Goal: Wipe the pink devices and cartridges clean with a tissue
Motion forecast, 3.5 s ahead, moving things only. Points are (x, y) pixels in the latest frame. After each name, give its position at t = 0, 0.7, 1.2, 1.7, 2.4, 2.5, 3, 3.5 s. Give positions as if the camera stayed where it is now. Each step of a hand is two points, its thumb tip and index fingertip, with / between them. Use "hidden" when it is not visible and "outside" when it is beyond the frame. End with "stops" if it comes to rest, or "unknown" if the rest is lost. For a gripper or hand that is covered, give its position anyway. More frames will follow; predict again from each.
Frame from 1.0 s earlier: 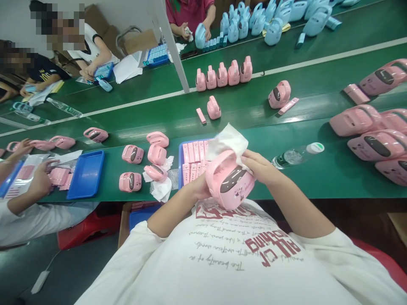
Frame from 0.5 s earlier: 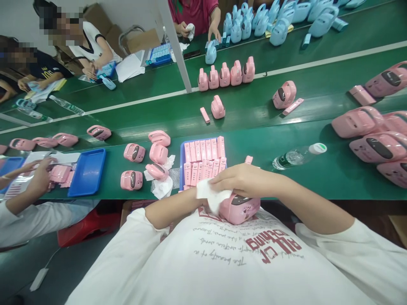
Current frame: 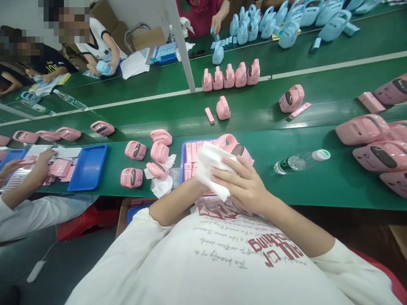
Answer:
pink device with handle: (233, 154) (234, 181) (236, 163) (238, 154) (239, 161) (239, 162) (237, 175) (209, 140)
white tissue: (213, 168) (233, 152) (261, 144) (233, 161) (260, 160) (257, 147) (239, 160) (248, 165)
left hand: (223, 150)/(235, 157) (230, 162)/(240, 173) (232, 162)/(231, 156) unknown
right hand: (229, 187)/(216, 175) (238, 158)/(233, 157) (253, 157)/(243, 151) (228, 174)/(223, 163) (258, 149)/(239, 149) (258, 150)/(242, 150) (246, 167)/(243, 166) (255, 166)/(248, 160)

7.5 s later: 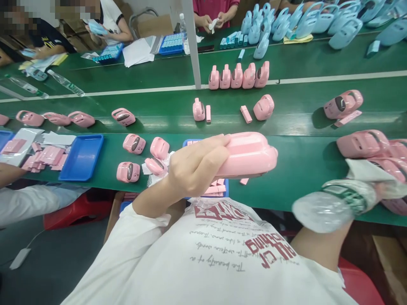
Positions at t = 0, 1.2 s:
pink device with handle: (242, 155) (230, 150)
white tissue: (372, 173) (238, 153)
clear plastic water bottle: (337, 204) (313, 170)
left hand: (220, 163)/(231, 154) (227, 144)/(231, 142)
right hand: (335, 154)/(311, 156) (229, 175)/(224, 156)

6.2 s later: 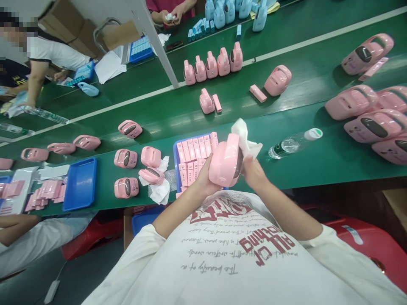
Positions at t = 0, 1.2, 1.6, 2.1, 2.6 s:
pink device with handle: (226, 161) (227, 142) (219, 152) (189, 140) (170, 114)
white tissue: (245, 140) (211, 153) (232, 139) (245, 165) (250, 167)
left hand: (217, 150)/(232, 160) (209, 147)/(215, 145) (207, 150)/(223, 149) (192, 145)/(190, 141) (178, 118)/(166, 118)
right hand: (243, 156)/(226, 144) (213, 168)/(205, 154) (234, 149)/(229, 133) (237, 167)/(249, 158) (241, 162)/(242, 161)

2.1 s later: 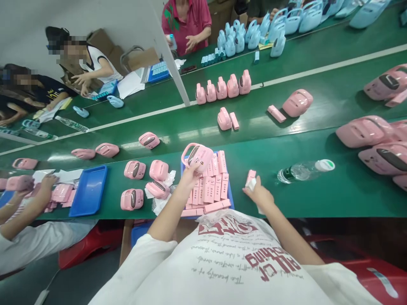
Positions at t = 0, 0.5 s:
pink device with handle: (197, 158) (180, 129)
left hand: (200, 162)/(198, 158) (188, 134)/(177, 132)

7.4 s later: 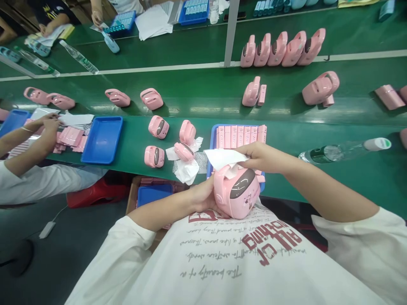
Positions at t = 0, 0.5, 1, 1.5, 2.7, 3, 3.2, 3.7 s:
pink device with handle: (237, 191) (230, 179) (236, 188) (236, 186) (231, 181) (231, 179) (228, 184) (229, 174)
white tissue: (225, 158) (251, 141) (240, 149) (246, 151) (250, 146) (244, 134) (232, 151) (245, 142)
left hand: (229, 166)/(244, 182) (226, 162)/(243, 171) (232, 170)/(247, 181) (234, 169)/(249, 180) (226, 162)/(244, 171) (232, 164)/(240, 170) (230, 166)/(238, 169) (226, 159)/(240, 160)
right hand: (237, 164)/(233, 167) (248, 156)/(244, 160) (238, 165)/(236, 168) (237, 163)/(245, 167) (248, 159)/(250, 164) (236, 161)/(253, 161) (240, 165)/(251, 166) (245, 153)/(258, 159)

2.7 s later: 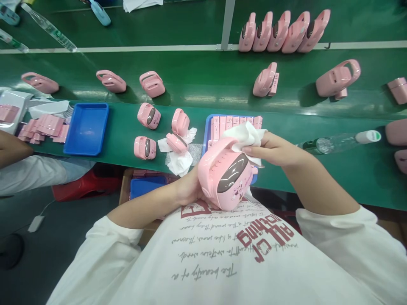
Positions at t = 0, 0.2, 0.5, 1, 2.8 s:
pink device with handle: (225, 175) (225, 173) (221, 177) (223, 167) (220, 163)
white tissue: (245, 138) (239, 125) (227, 143) (241, 133) (212, 133)
left hand: (220, 155)/(238, 164) (226, 157)/(234, 163) (224, 159)/(232, 162) (220, 152)/(234, 152) (222, 147)/(232, 159)
right hand: (243, 152)/(245, 157) (230, 154)/(248, 154) (235, 158)/(245, 159) (241, 146)/(253, 152) (225, 140)/(235, 141)

